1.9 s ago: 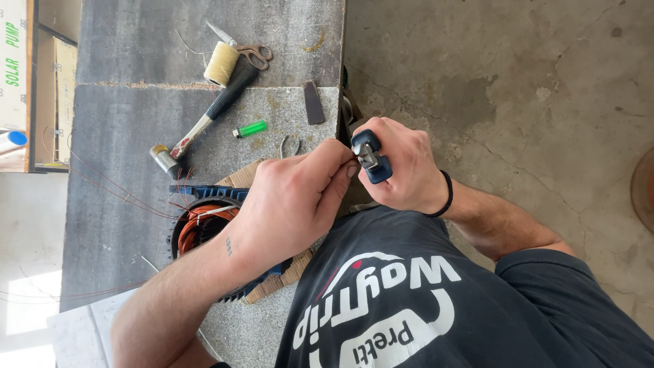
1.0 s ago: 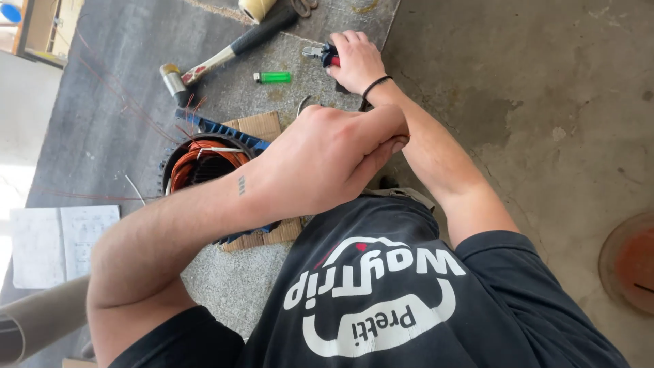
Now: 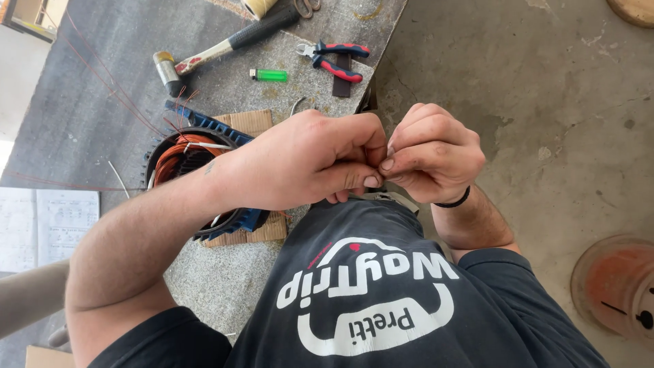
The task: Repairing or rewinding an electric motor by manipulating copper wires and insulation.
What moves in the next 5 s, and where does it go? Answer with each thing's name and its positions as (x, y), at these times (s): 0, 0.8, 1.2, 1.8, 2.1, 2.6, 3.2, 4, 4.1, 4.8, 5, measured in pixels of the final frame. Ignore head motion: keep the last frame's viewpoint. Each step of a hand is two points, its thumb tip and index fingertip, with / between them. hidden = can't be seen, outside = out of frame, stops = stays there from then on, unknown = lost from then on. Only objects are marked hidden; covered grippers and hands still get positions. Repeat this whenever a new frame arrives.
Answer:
copper lead wire: (382, 170) (374, 166) (257, 180) (315, 175) (314, 171) (312, 174) stops
white insulation sleeve: hidden hidden (361, 161) (405, 208) (405, 205) (405, 209) stops
left hand: (374, 179)/(373, 165) (354, 175)/(350, 166) (362, 216)/(355, 211) (382, 202)/(390, 192) (386, 204)/(390, 196) (385, 207)/(390, 197) (388, 207)/(391, 199) (384, 210)/(386, 205) (385, 211)/(384, 206) (383, 213)/(384, 207) (383, 213)/(392, 200)
right hand: (377, 172)/(391, 162) (309, 121)/(308, 112) (369, 165)/(367, 157) (408, 216)/(419, 202) (404, 211)/(414, 198) (404, 212)/(413, 202) stops

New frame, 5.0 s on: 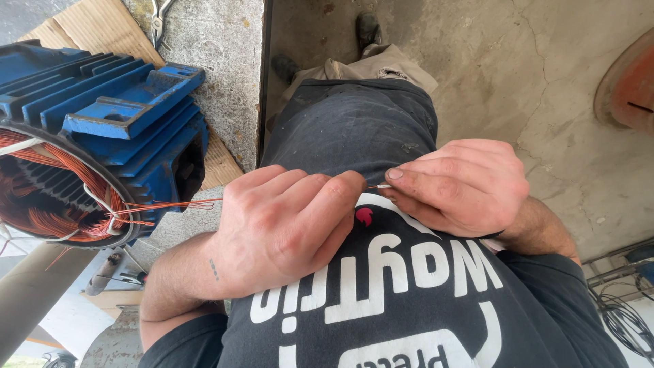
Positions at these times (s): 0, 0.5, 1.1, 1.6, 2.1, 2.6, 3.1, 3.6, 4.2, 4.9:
copper lead wire: (204, 201) (205, 200) (184, 219) (194, 210) (161, 241) (175, 227) (159, 243) (172, 240) (178, 226) (165, 238)
white insulation sleeve: (384, 186) (375, 185) (377, 196) (375, 204) (372, 211) (357, 217) (359, 222) (362, 225) (341, 222) (363, 234)
left hand: (348, 209)/(353, 191) (341, 211)/(354, 190) (326, 203)/(332, 191) (340, 205)/(340, 191) (298, 221)/(307, 207) (315, 217)/(319, 205) (292, 233)/(302, 218) (308, 231)/(313, 223) (305, 233)/(316, 221) (304, 232)/(305, 228)
right hand: (385, 190)/(397, 178) (382, 186)/(387, 176) (379, 199)/(386, 187) (369, 199)/(371, 190) (377, 218)/(379, 197) (367, 217)/(367, 204) (366, 220)/(365, 206) (375, 228)/(372, 212) (365, 219)/(346, 211) (376, 244)/(377, 227)

